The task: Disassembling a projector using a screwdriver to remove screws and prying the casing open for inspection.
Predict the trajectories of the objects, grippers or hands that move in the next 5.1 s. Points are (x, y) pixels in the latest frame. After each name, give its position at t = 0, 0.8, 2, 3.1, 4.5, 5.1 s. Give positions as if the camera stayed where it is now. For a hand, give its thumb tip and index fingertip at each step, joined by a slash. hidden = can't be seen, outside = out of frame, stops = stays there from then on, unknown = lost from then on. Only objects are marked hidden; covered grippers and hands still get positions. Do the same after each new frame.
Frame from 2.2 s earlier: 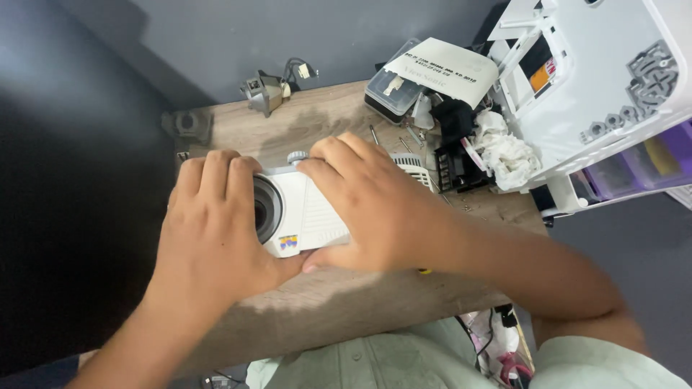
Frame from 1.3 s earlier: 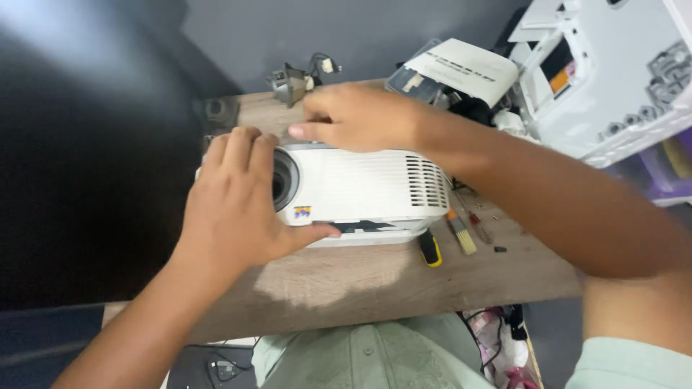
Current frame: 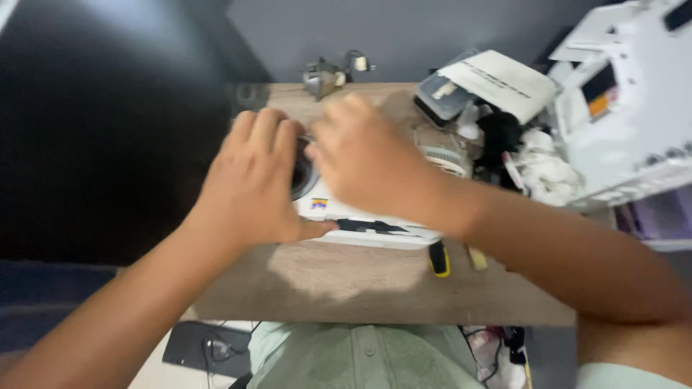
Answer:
white projector: (337, 205) (354, 201) (342, 200) (340, 202) (341, 186) (344, 193)
left hand: (338, 223)/(295, 137) (357, 223)/(295, 146) (354, 227)/(296, 132) (358, 224)/(292, 148) (355, 212)/(298, 138) (363, 218)/(300, 140)
right hand: (305, 140)/(318, 137) (327, 138)/(317, 137) (316, 131)/(324, 135) (311, 127)/(320, 136) (309, 175)/(348, 152) (322, 134)/(326, 132)

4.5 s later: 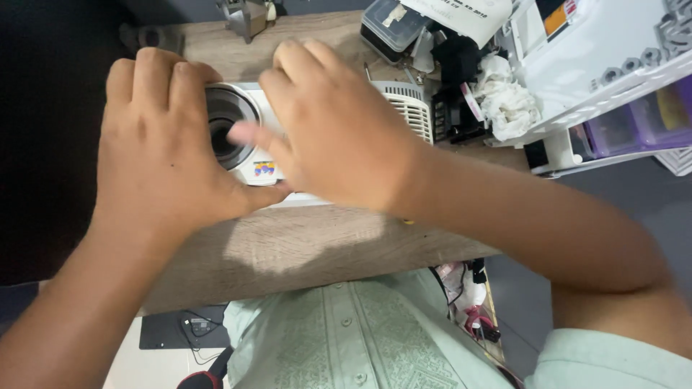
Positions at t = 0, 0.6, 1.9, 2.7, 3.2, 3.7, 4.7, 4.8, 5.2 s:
white projector: (276, 146) (284, 156) (289, 152) (308, 147) (304, 147) (250, 188) stops
metal nail clipper with fold-out file: hidden hidden hidden hidden hidden hidden hidden (374, 96) (383, 75)
left hand: (298, 175)/(208, 90) (308, 181)/(212, 92) (311, 180)/(209, 106) (302, 191)/(211, 93) (303, 191)/(211, 94) (313, 186)/(223, 64) (295, 102)/(317, 127) (327, 100)/(311, 124) (354, 75)/(325, 106)
right hand: (233, 136)/(278, 102) (243, 82)/(249, 79) (239, 86)/(263, 93) outside unknown

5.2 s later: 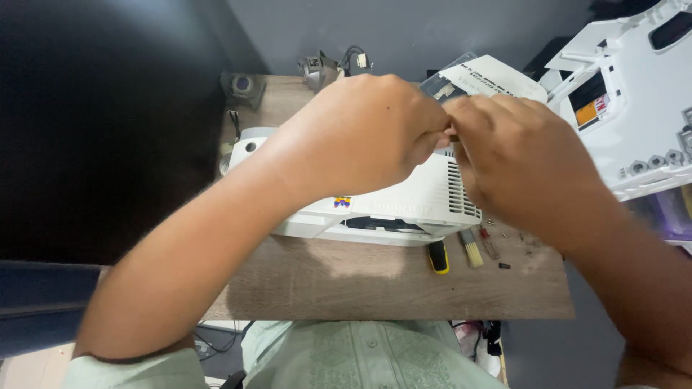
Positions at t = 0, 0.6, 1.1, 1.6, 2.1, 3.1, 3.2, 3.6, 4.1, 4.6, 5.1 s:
white projector: (362, 201) (362, 201) (362, 201) (362, 201) (362, 201) (362, 201) (362, 201) (362, 201) (362, 201) (341, 179) (333, 177)
metal nail clipper with fold-out file: (451, 134) (458, 147) (491, 137) (614, 88) (615, 116) (529, 142) (522, 144) (500, 151) (471, 130) (383, 136) (375, 138)
left hand: (432, 131)/(402, 151) (359, 129)/(376, 148) (411, 119)/(393, 136) (550, 100)/(512, 129) (563, 119)/(538, 137) (446, 130)/(451, 154) (453, 140)/(462, 155) (458, 133)/(461, 145) (433, 115)/(439, 116) (357, 224)/(325, 130) (366, 233)/(312, 152)
right hand: (458, 137)/(456, 122) (526, 179)/(520, 160) (545, 171)/(535, 193) (629, 125)/(588, 146) (540, 136)/(568, 80) (510, 144)/(501, 169) (509, 147)/(499, 173) (512, 154)/(489, 151) (483, 145)/(474, 131) (392, 132)/(411, 144) (379, 140)/(411, 144)

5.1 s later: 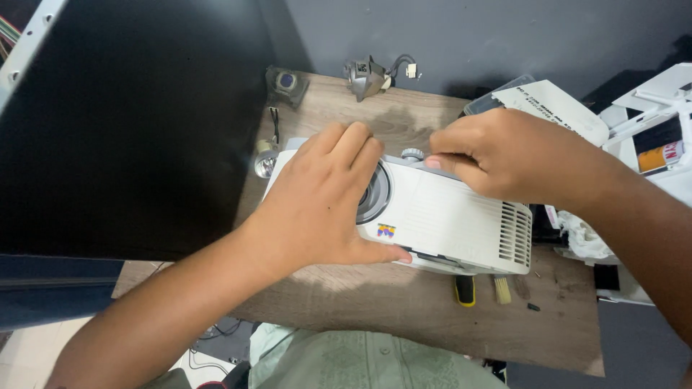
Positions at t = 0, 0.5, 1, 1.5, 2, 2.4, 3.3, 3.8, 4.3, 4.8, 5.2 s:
metal nail clipper with fold-out file: (432, 162) (423, 162) (421, 162) (424, 164) (428, 166) (426, 168) (418, 166) (438, 140) (428, 132) (425, 130) (423, 124)
left hand: (412, 265)/(367, 172) (404, 255)/(369, 169) (401, 257)/(381, 162) (406, 256)/(376, 173) (407, 257)/(377, 172) (405, 257)/(398, 164) (413, 267)/(373, 150) (409, 258)/(372, 161) (405, 256)/(369, 165) stops
right hand: (435, 165)/(470, 173) (424, 169)/(467, 167) (431, 166)/(475, 152) (435, 161)/(474, 161) (432, 171)/(480, 166) (462, 165)/(482, 171) (426, 168)/(468, 159) (420, 161)/(459, 148) (413, 158)/(453, 137) (408, 159)/(431, 148) (410, 165)/(446, 151)

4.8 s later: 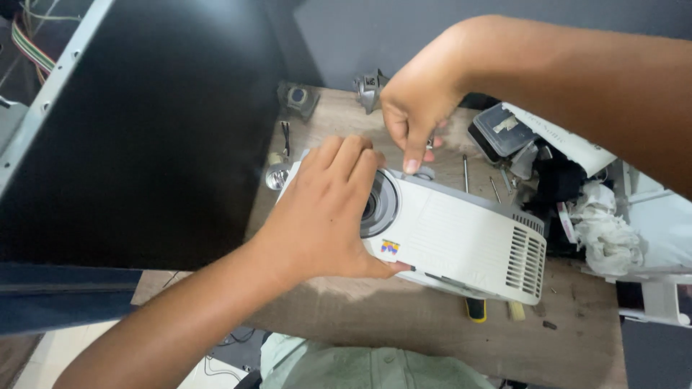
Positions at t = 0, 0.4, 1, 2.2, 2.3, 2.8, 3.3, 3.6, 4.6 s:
metal nail clipper with fold-out file: (428, 144) (426, 138) hidden (477, 174) (479, 170) (440, 129) (417, 138) (416, 135) hidden
left hand: (409, 268)/(372, 176) (405, 271)/(369, 178) (402, 274)/(367, 177) (437, 273)/(437, 200) (444, 294)/(430, 191) (400, 279)/(363, 171) (395, 273)/(357, 174) stops
right hand: (411, 173)/(435, 161) (413, 179)/(449, 165) (420, 158)/(460, 178) (475, 189)/(493, 191) (476, 188)/(492, 190) (434, 151)/(461, 144) (406, 164)/(427, 154) (403, 166)/(422, 164) (405, 169)/(452, 153)

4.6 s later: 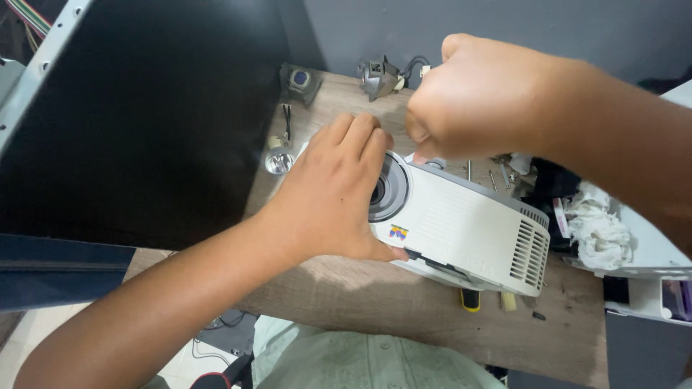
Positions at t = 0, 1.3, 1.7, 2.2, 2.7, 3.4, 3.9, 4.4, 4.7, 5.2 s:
white projector: (417, 215) (411, 222) (399, 231) (416, 222) (415, 220) (416, 217) (417, 216) (411, 217) (414, 217) (419, 216)
metal nail clipper with fold-out file: hidden hidden (447, 135) (443, 183) (456, 177) (446, 161) (462, 173) (481, 188) (477, 183) (471, 175)
left hand: (405, 257)/(374, 158) (402, 261)/(375, 165) (411, 255)/(376, 174) (413, 240)/(377, 180) (411, 239)/(386, 187) (409, 259)/(387, 163) (412, 258)/(389, 160) (412, 261)/(390, 166) (427, 276)/(428, 163) (422, 263)/(428, 176)
right hand: (418, 157)/(468, 143) (453, 152)/(456, 189) (421, 177)/(416, 192) (419, 198)/(425, 162) (426, 193)/(429, 179) (454, 149)/(487, 167) (479, 154)/(484, 183) (463, 182)/(483, 184) (490, 138)/(495, 180) (497, 151)/(535, 183)

